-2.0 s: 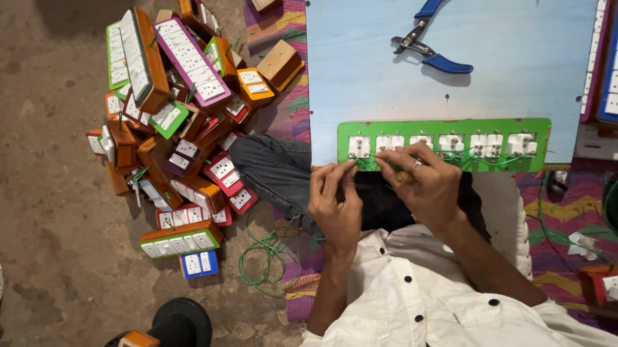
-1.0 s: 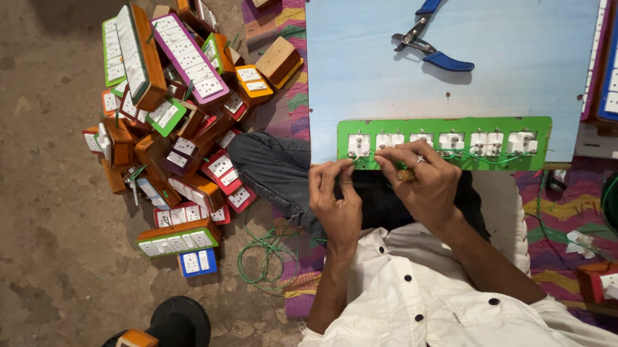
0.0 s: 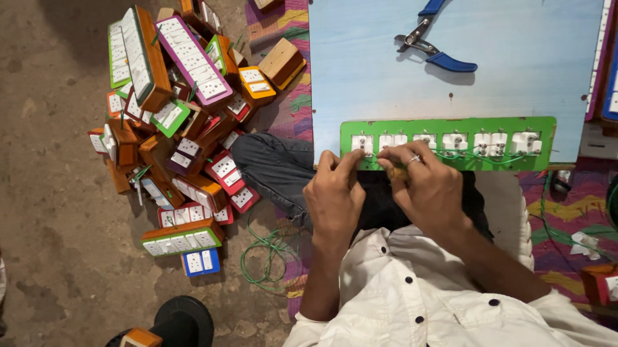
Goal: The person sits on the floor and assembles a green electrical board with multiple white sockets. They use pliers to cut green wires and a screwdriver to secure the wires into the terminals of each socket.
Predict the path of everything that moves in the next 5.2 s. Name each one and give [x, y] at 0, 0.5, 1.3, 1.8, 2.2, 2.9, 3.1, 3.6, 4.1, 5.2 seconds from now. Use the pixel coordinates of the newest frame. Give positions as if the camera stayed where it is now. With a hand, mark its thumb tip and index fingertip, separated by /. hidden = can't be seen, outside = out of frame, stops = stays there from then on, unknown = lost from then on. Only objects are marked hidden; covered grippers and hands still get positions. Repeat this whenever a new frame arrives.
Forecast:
amber-handled screwdriver: [397, 173] [390, 168] [392, 162] [383, 158] hidden hidden hidden hidden hidden [392, 159]
green wire: [370, 158] [369, 157] [389, 151] [385, 151] [378, 149] hidden hidden hidden hidden [318, 185]
left hand: [355, 170]/[360, 152] [358, 170]/[359, 152] [364, 172]/[370, 150] [352, 163]/[360, 151] [359, 168]/[363, 145] [375, 161]/[364, 145] [374, 163]/[366, 150] [377, 168]/[372, 150] [388, 176]/[369, 152] [336, 178]/[332, 159]
right hand: [382, 162]/[384, 155] [382, 158]/[384, 154] [388, 161]/[390, 148] [386, 161]/[383, 145] [379, 164]/[383, 141] [381, 152]/[397, 144] [396, 172]/[384, 173] [382, 192]/[369, 184] [369, 182]/[373, 171] [405, 163]/[411, 148]

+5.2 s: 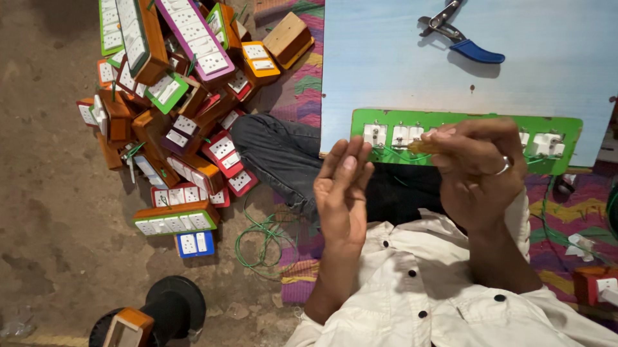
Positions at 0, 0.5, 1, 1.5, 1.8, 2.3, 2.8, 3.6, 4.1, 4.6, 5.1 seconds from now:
amber-handled screwdriver: [417, 147] hidden hidden hidden hidden hidden hidden [391, 188] [406, 157] [420, 127] [434, 99]
green wire: [379, 154] [379, 154] [379, 154] [379, 154] hidden hidden hidden hidden [391, 177] [493, 81] [453, 72]
left hand: [349, 163]/[346, 143] [377, 192]/[381, 163] [371, 198]/[376, 180] [358, 183]/[351, 172] [392, 160]/[383, 140] [381, 158]/[380, 146] [384, 160]/[382, 138] [395, 174]/[393, 163] [396, 207]/[397, 195] [496, 207]/[485, 174] [497, 158]/[497, 140]
right hand: [432, 152]/[439, 136] [423, 169]/[393, 151] [433, 177]/[414, 179] [445, 151]/[436, 130] [434, 167]/[437, 160] [415, 163]/[400, 154] [394, 186]/[373, 179] [382, 185]/[396, 172] [389, 238]/[378, 216] [524, 82]/[523, 84] [470, 29]/[440, 14]

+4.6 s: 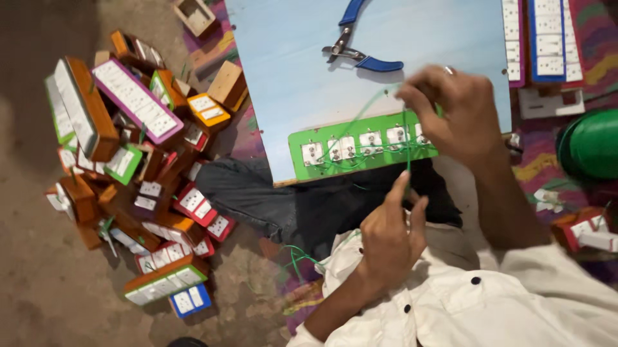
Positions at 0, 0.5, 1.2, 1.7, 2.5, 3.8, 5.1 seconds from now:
blue-handled cutting pliers: [349, 52] [349, 52] [461, 155] [428, 186] [428, 172] [332, 75] [332, 75]
amber-handled screwdriver: [337, 148] [342, 120] [342, 120] [342, 120] [342, 120] hidden [404, 95]
green wire: [386, 92] [368, 81] [359, 79] [374, 71] [343, 112] [302, 94] [331, 89]
left hand: [425, 199]/[405, 174] [415, 154]/[409, 139] [396, 167]/[387, 160] [406, 161]/[401, 145] [386, 161]/[399, 139] [375, 158]/[372, 147] [398, 146]/[392, 134]
right hand: [400, 91]/[402, 92] [343, 59]/[324, 49] [458, 163]/[439, 160] [415, 191]/[422, 174] [405, 173]/[419, 141] [366, 111]/[363, 107] [411, 92]/[406, 91]

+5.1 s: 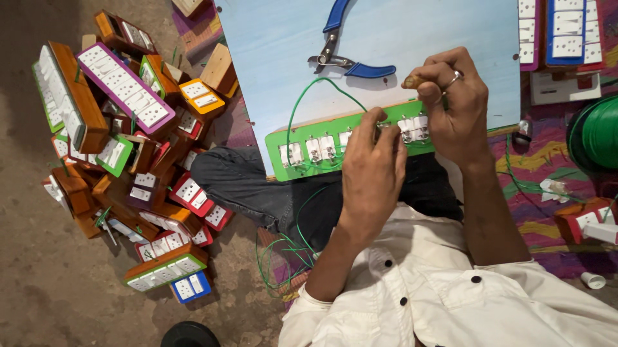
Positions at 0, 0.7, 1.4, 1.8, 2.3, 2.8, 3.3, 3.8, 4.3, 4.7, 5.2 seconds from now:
amber-handled screwdriver: [410, 84] [407, 82] [452, 69] [444, 123] [436, 133] [434, 139] [436, 139] [431, 140] [433, 140] [433, 135] [433, 128]
green wire: [325, 79] [339, 93] [325, 95] [333, 97] [330, 94] [328, 91] [331, 91] [327, 88] [322, 87] [321, 88] [317, 84]
left hand: [402, 140]/[396, 126] [402, 133]/[397, 123] [398, 142]/[408, 123] [423, 141]/[410, 129] [419, 140]/[408, 133] [418, 140]/[410, 134] [419, 142]/[415, 130] [418, 141]/[414, 127] [439, 151]/[413, 124] [434, 148]/[424, 139] [394, 148]/[404, 126]
right hand: [419, 81]/[414, 78] [414, 77]/[410, 80] [453, 71]/[449, 69] [468, 124]/[493, 111] [443, 137]/[465, 125] [449, 140]/[446, 134] [452, 145]/[446, 132] [441, 145]/[443, 124] [432, 149]/[453, 127] [452, 137]/[438, 134] [446, 141]/[455, 126]

